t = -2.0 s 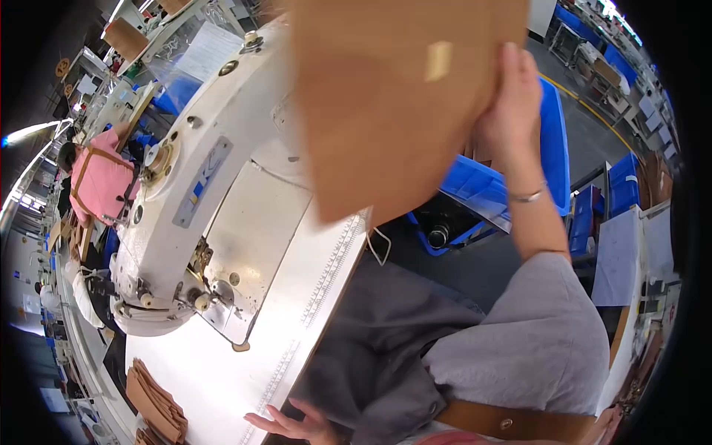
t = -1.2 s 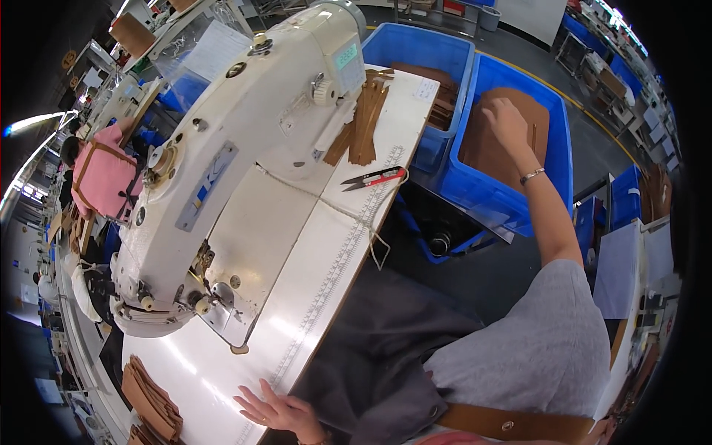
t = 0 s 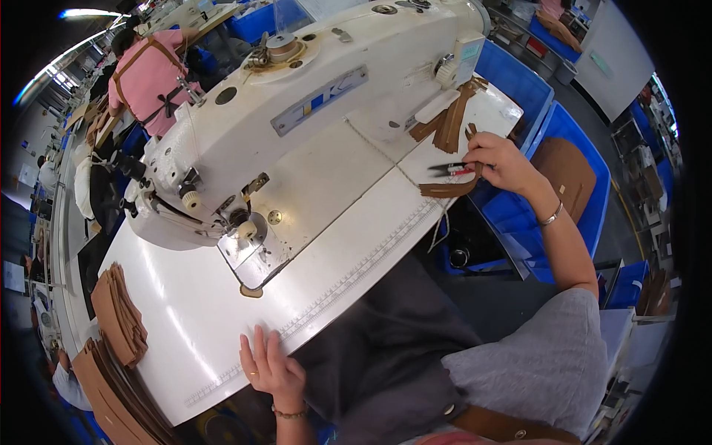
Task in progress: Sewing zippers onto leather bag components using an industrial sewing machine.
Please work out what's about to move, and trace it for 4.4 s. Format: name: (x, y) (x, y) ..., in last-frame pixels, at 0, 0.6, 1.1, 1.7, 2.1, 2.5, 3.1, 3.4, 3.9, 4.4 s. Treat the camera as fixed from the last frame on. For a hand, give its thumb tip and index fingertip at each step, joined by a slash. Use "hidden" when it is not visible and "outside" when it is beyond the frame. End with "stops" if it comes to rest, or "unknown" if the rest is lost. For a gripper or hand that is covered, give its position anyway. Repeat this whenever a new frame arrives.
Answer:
brown zipper with gold teeth: (465, 181) (460, 197) (328, 287) (334, 290) (332, 287) (339, 288) (342, 272) (342, 268) (340, 272) (346, 271)
small brown rectangular fabric piece: hidden hidden hidden (115, 319) (117, 316) (199, 312) (314, 289) (312, 281) (310, 286) (306, 284)
left hand: (278, 354)/(270, 332) (287, 349)/(278, 328) (250, 236)/(240, 216) (112, 326)/(112, 328) (116, 333)/(116, 333) (197, 338)/(204, 321) (302, 323)/(289, 311) (237, 258)/(229, 247) (239, 244)/(236, 223) (247, 281)/(253, 260)
right hand: (480, 169)/(469, 161) (450, 240)/(444, 238) (339, 286)/(312, 282) (337, 277)/(314, 274) (338, 274)/(316, 275) (335, 274)/(310, 270) (319, 254)/(293, 257) (306, 249)/(277, 251) (305, 255)/(278, 252) (303, 255)/(277, 249)

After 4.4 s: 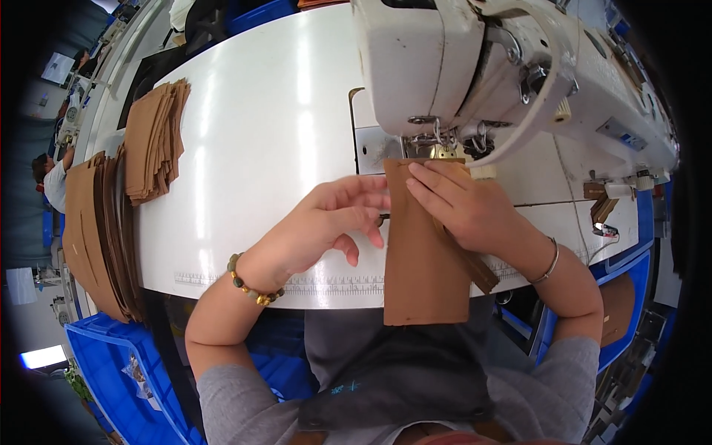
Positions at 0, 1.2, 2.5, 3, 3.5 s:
brown zipper with gold teeth: (469, 258) (460, 258) (457, 254) (454, 249) (459, 234)
left hand: (372, 198)/(381, 175) (383, 210)/(400, 184) (386, 217)/(406, 175) (389, 215)/(407, 176) (390, 196)/(403, 156)
right hand: (436, 208)/(416, 184) (434, 209)/(418, 185) (432, 200)/(419, 178) (446, 198)/(427, 177) (455, 176)/(427, 157)

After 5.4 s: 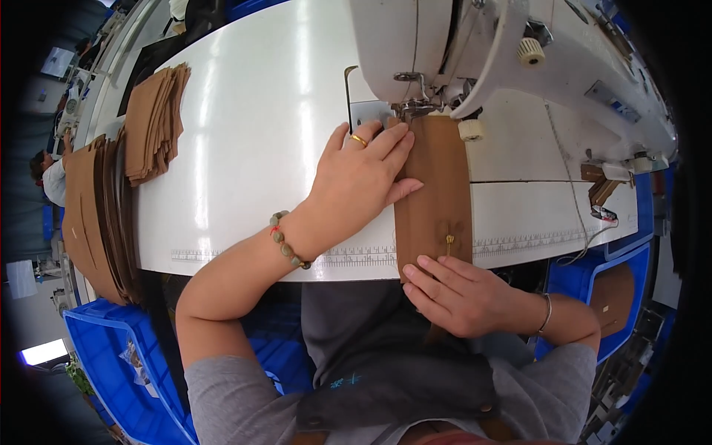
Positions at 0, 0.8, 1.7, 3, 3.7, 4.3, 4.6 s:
brown zipper with gold teeth: (447, 278) (422, 219) (419, 208) (423, 204) (422, 206) (428, 202) (432, 193)
left hand: (408, 188)/(406, 136) (396, 221)/(399, 148) (390, 221)/(399, 158) (398, 216)/(401, 147) (401, 218)/(400, 150) (407, 207)/(407, 142) (410, 218)/(436, 170)
right hand: (431, 303)/(417, 281) (422, 207)/(412, 188) (425, 187)/(415, 164) (429, 189)/(418, 135) (440, 199)/(417, 142) (450, 189)/(425, 135) (442, 193)/(435, 142)

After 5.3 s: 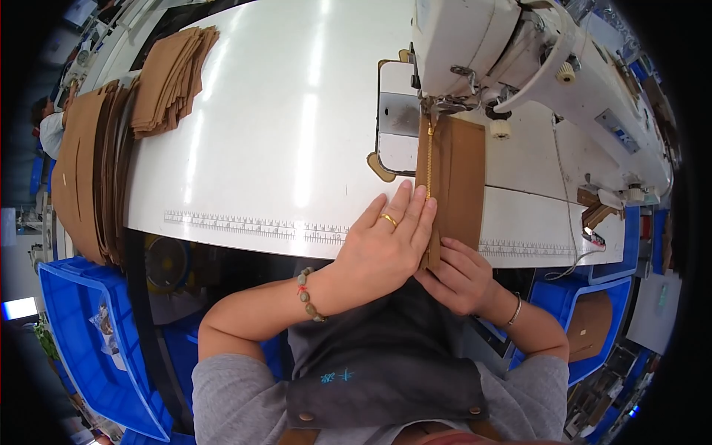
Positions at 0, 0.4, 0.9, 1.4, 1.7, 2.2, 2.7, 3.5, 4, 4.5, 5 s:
brown zipper with gold teeth: (431, 189) (430, 186) (436, 187) (433, 193) (432, 196) (425, 193) (428, 209) (418, 226) (417, 208) (422, 200) (423, 196)
small brown rectangular fabric piece: (457, 189) (458, 190) (457, 199) (453, 196) (450, 194) (444, 196) (467, 265) (468, 257) (462, 259) (473, 258) (477, 253)
large brown leather panel with slit: (80, 176) (80, 176) (80, 176) (77, 172) (80, 170) (80, 158) (413, 210) (393, 224) (389, 210) (396, 195) (390, 192)
left hand: (409, 239)/(428, 198) (406, 242)/(427, 204) (413, 291)/(432, 229) (91, 180)/(79, 179) (95, 186)/(89, 183) (90, 157)/(89, 139) (423, 302)/(458, 241) (408, 178)/(420, 139) (405, 152)/(415, 116) (403, 135)/(403, 107) (405, 170)/(419, 132)
right hand: (423, 275)/(419, 269) (430, 283)/(426, 273) (433, 212)/(431, 150) unknown

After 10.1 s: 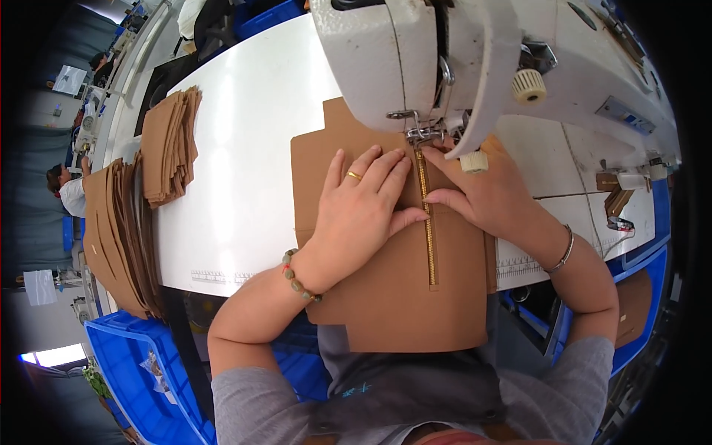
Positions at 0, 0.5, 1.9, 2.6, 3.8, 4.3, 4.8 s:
brown zipper with gold teeth: (427, 216) (430, 217) (427, 212) (426, 209) (428, 198) (421, 189) (424, 201)
small brown rectangular fabric piece: (491, 250) (492, 255) (491, 260) (490, 258) (492, 250) (460, 242) (481, 184)
large brown leather panel with slit: (393, 228) (395, 229) (393, 226) (391, 224) (391, 211) stops
left hand: (418, 217)/(404, 158) (420, 224)/(409, 163) (417, 225)/(408, 173) (413, 221)/(408, 162) (420, 267)/(411, 194) (373, 240)/(392, 235) (399, 299)/(420, 258)
right hand: (433, 195)/(437, 160) (431, 203)/(434, 163) (433, 201)/(424, 168) (431, 206)/(425, 166) (455, 177)/(449, 155) (469, 265)/(473, 259) (440, 291)/(436, 272)

